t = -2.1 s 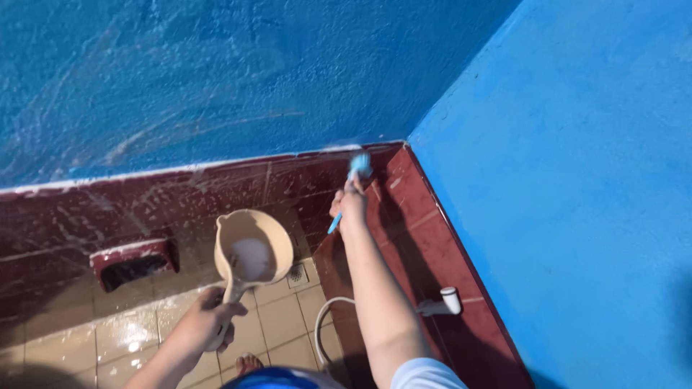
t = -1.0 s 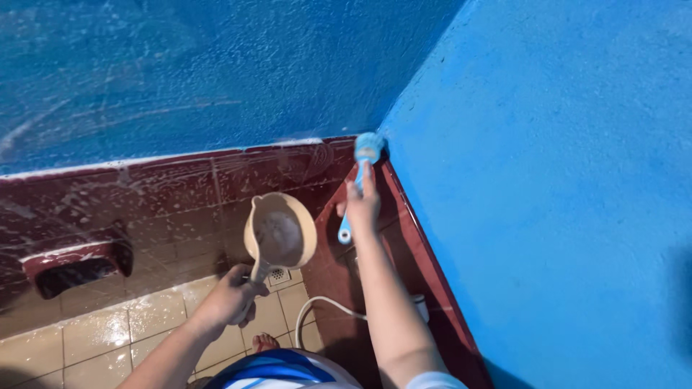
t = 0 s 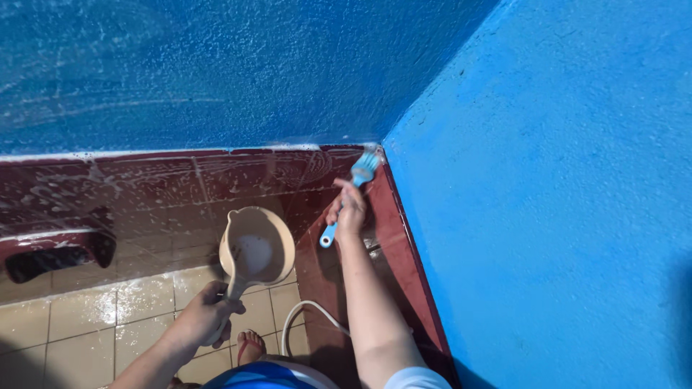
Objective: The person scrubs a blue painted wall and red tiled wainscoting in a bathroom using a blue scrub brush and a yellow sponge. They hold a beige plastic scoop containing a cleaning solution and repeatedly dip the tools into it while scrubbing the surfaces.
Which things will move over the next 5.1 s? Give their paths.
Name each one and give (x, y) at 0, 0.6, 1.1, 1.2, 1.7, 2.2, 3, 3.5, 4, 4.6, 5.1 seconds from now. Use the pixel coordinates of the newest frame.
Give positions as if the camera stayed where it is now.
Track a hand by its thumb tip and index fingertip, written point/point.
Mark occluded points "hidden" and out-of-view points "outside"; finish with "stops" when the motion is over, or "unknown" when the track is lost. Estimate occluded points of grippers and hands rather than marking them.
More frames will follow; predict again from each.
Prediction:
beige plastic scoop: (255, 250) (250, 247) (250, 259) (249, 258) (238, 257) (234, 243) (225, 260) (204, 276) (191, 284) (177, 280) (131, 290)
blue scrub brush: (353, 191) (334, 214) (323, 243) (340, 218) (328, 216) (324, 215) (316, 223) (317, 226) (244, 235) (201, 265) (217, 212)
left hand: (237, 301)/(236, 294) (233, 302)/(232, 297) (230, 307)/(231, 301) (230, 308)/(231, 301) (224, 309)/(225, 302) (217, 295)/(219, 292) (212, 307)/(211, 307) (196, 325)/(196, 323) (188, 328)/(188, 330) (170, 335)/(170, 324) (135, 352)/(136, 348)
right hand: (345, 190)/(337, 183) (329, 201)/(322, 195) (317, 241)/(319, 240) (338, 225)/(340, 220) (327, 206)/(329, 206) (317, 205)/(320, 206) (313, 228)/(313, 231) (310, 234)/(312, 236) (246, 242)/(247, 241) (230, 272)/(213, 269) (239, 240)/(238, 218)

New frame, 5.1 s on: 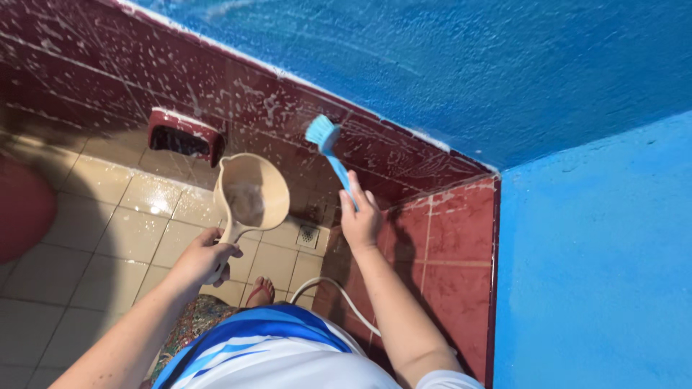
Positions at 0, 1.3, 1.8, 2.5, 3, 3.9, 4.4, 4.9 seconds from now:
beige plastic scoop: (251, 196) (93, 159) outside outside outside outside outside outside
blue scrub brush: (337, 165) (199, 184) (103, 113) (6, 174) outside outside outside outside
left hand: (235, 246)/(234, 244) (85, 263)/(76, 236) outside outside outside outside outside outside
right hand: (343, 198)/(352, 178) (185, 200)/(180, 202) (107, 123)/(93, 140) (57, 197)/(31, 175) (31, 156)/outside outside outside outside

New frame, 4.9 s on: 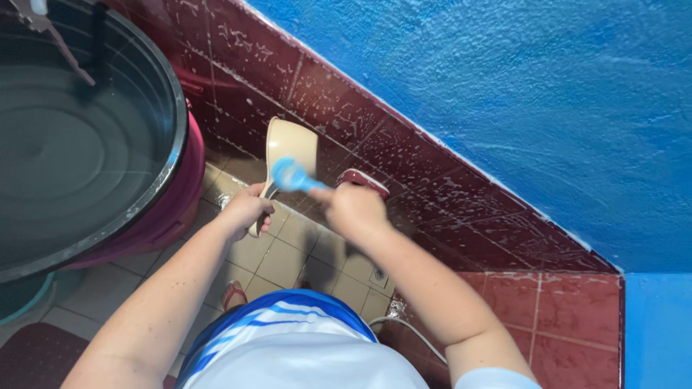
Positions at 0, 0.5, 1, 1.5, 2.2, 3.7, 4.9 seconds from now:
beige plastic scoop: (289, 152) (286, 125) (273, 128) (306, 176) (312, 171) (307, 194) (293, 152)
blue scrub brush: (310, 185) (289, 202) (292, 206) (294, 207) (310, 228) (354, 195) (310, 217)
left hand: (271, 209)/(279, 191) (249, 155)/(278, 163) (242, 161)/(272, 165) (253, 170)/(267, 173) (260, 190)/(283, 195) (258, 234)/(270, 227) (269, 184)/(288, 198)
right hand: (330, 208)/(314, 195) (308, 226)/(293, 206) (314, 233)/(294, 211) (312, 233)/(297, 216) (327, 244)/(319, 221) (343, 222)/(347, 224) (330, 239)/(312, 217)

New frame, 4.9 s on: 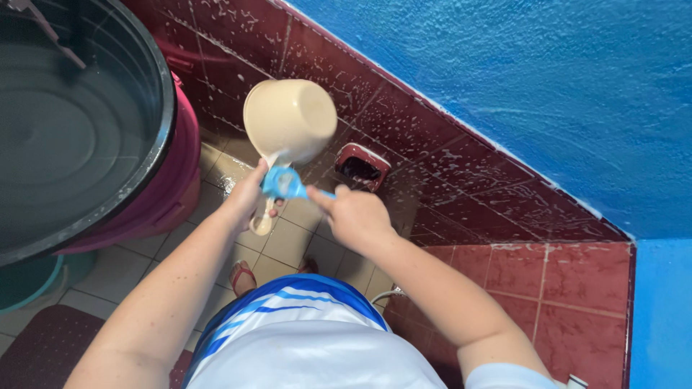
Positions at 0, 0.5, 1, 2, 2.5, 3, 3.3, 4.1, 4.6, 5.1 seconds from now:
beige plastic scoop: (288, 124) (274, 135) (282, 130) (274, 127) (275, 138) (277, 139) (297, 160) (310, 204) (304, 189) (291, 136)
blue scrub brush: (307, 191) (304, 170) (311, 174) (327, 186) (344, 176) (348, 170) (364, 158) (334, 183) (375, 156) (364, 163)
left hand: (264, 159)/(286, 174) (243, 162)/(284, 177) (236, 155)/(282, 179) (274, 175)/(281, 192) (270, 184)/(276, 201) (265, 183)/(267, 203) (269, 199)/(264, 216) (260, 213)/(265, 213) (244, 216)/(247, 213) (268, 190)/(266, 205)
right hand: (329, 213)/(309, 192) (325, 198)/(305, 181) (325, 200)/(307, 182) (335, 197)/(327, 178) (346, 188)/(341, 172) (353, 180)/(346, 164) (370, 167)/(363, 149) (355, 189)/(319, 176) (383, 165)/(367, 147) (372, 177)/(363, 156)

